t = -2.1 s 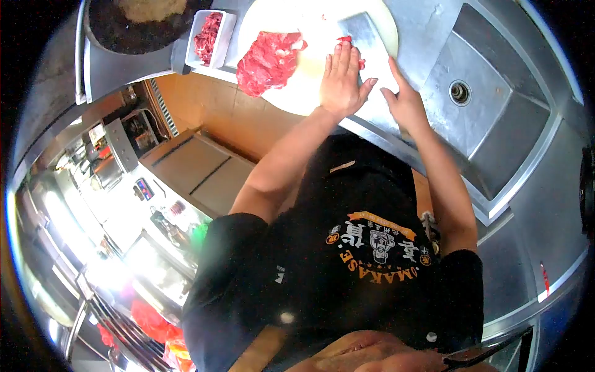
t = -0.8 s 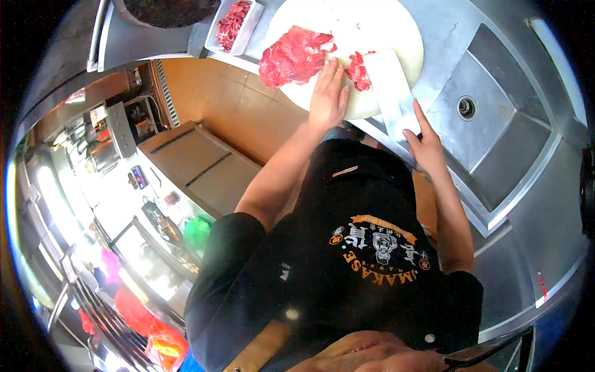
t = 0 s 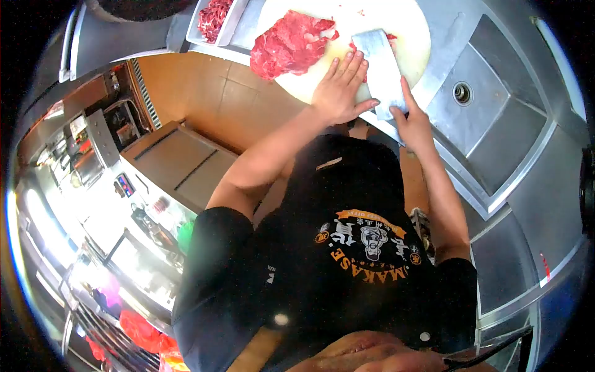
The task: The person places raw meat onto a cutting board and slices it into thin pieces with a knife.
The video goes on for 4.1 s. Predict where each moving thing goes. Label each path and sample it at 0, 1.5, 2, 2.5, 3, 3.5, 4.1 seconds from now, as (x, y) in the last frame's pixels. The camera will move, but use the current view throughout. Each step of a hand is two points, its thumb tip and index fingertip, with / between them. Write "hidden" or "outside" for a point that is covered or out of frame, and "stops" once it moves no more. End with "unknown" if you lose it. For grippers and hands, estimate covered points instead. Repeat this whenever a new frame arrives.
steel cleaver: (380, 73) (418, 110) (381, 89) (324, 25) (396, 67) (396, 57) (382, 41)
large slab of raw beef: (291, 45) (291, 45) (291, 45) (291, 45) (296, 48) (325, 48) (331, 48)
right hand: (391, 107)/(402, 78) (439, 133)/(438, 104) (394, 118)/(398, 86) (346, 80)/(361, 36) (391, 111)/(403, 99) (396, 115)/(409, 88) (408, 89)/(409, 77)

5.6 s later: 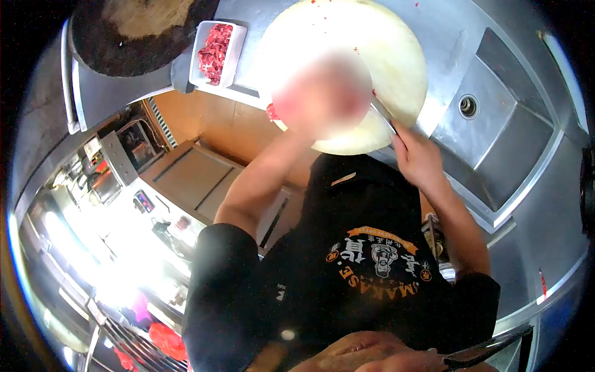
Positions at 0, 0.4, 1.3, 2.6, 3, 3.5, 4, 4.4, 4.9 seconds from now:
steel cleaver: (375, 102) (375, 102) (326, 36) (343, 53) (346, 76) (370, 101) (350, 94) (340, 85) (333, 72)
large slab of raw beef: (323, 93) (322, 95) (320, 92) (325, 93) (320, 98) (316, 100) (313, 100) stops
left hand: (353, 95)/(357, 86) (351, 97)/(353, 85) (350, 93)/(351, 86) (313, 109)/(292, 84) (308, 108)/(299, 95) (336, 96)/(334, 88) (339, 98)/(340, 90) (339, 97)/(339, 88) (336, 96)/(335, 87)
right hand: (391, 133)/(390, 116) (390, 131)/(391, 113) (356, 67)/(356, 57) (384, 100)/(385, 88) (385, 125)/(385, 105) (402, 157)/(402, 140) (391, 146)/(390, 125) (378, 128)/(374, 110) (363, 104)/(365, 87)

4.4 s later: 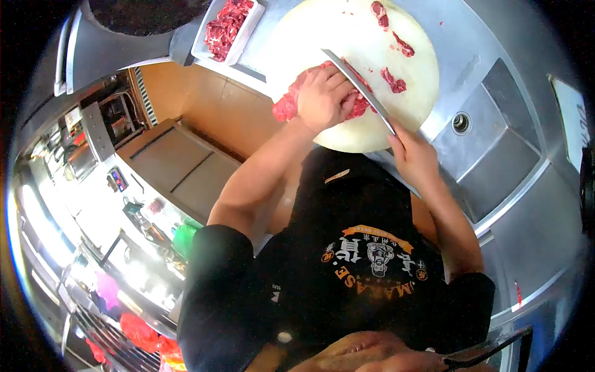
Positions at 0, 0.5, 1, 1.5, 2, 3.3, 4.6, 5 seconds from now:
steel cleaver: (357, 84) (357, 70) (344, 71) (345, 29) (343, 72) (312, 48) (363, 50) (327, 62)
right hand: (388, 132)/(386, 114) (382, 107)/(385, 91) (380, 121)/(380, 103) (375, 76)/(374, 64) (379, 121)/(379, 103) (355, 83)/(354, 72) (385, 92)/(385, 79) (369, 116)/(371, 100)

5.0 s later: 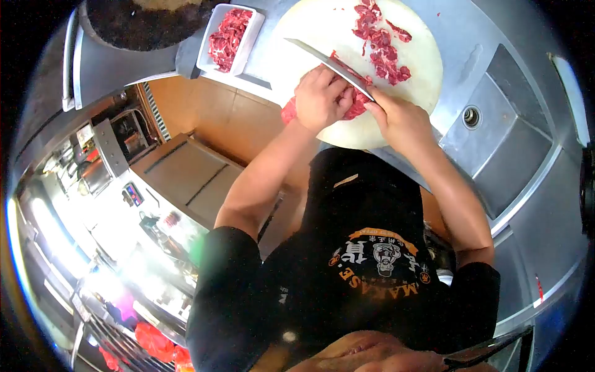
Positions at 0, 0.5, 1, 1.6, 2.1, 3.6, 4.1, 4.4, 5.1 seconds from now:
steel cleaver: (330, 63) (331, 8) (325, 63) (354, 21) (337, 70) (323, 30) (377, 59) (366, 99) (353, 86)
right hand: (377, 114)/(378, 98) (356, 48)/(360, 40) (373, 112)/(374, 97) (380, 66)/(382, 56) (375, 114)/(375, 97) (349, 49)/(353, 43) (402, 113)/(403, 97) (404, 152)/(405, 131) (391, 132)/(390, 111)

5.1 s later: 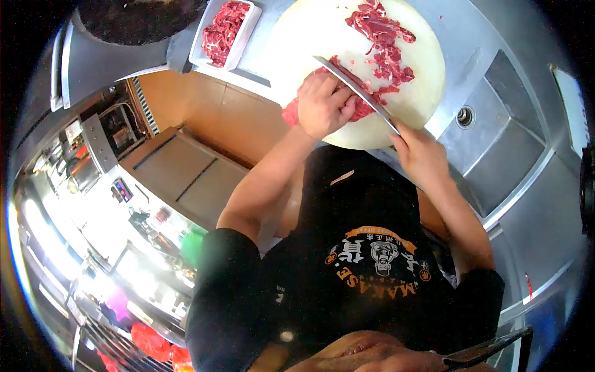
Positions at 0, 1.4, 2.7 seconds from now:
steel cleaver: (354, 87) (303, 49) (370, 18)
right hand: (391, 136)/(390, 115) (350, 78)/(353, 67) (389, 61)/(389, 53)

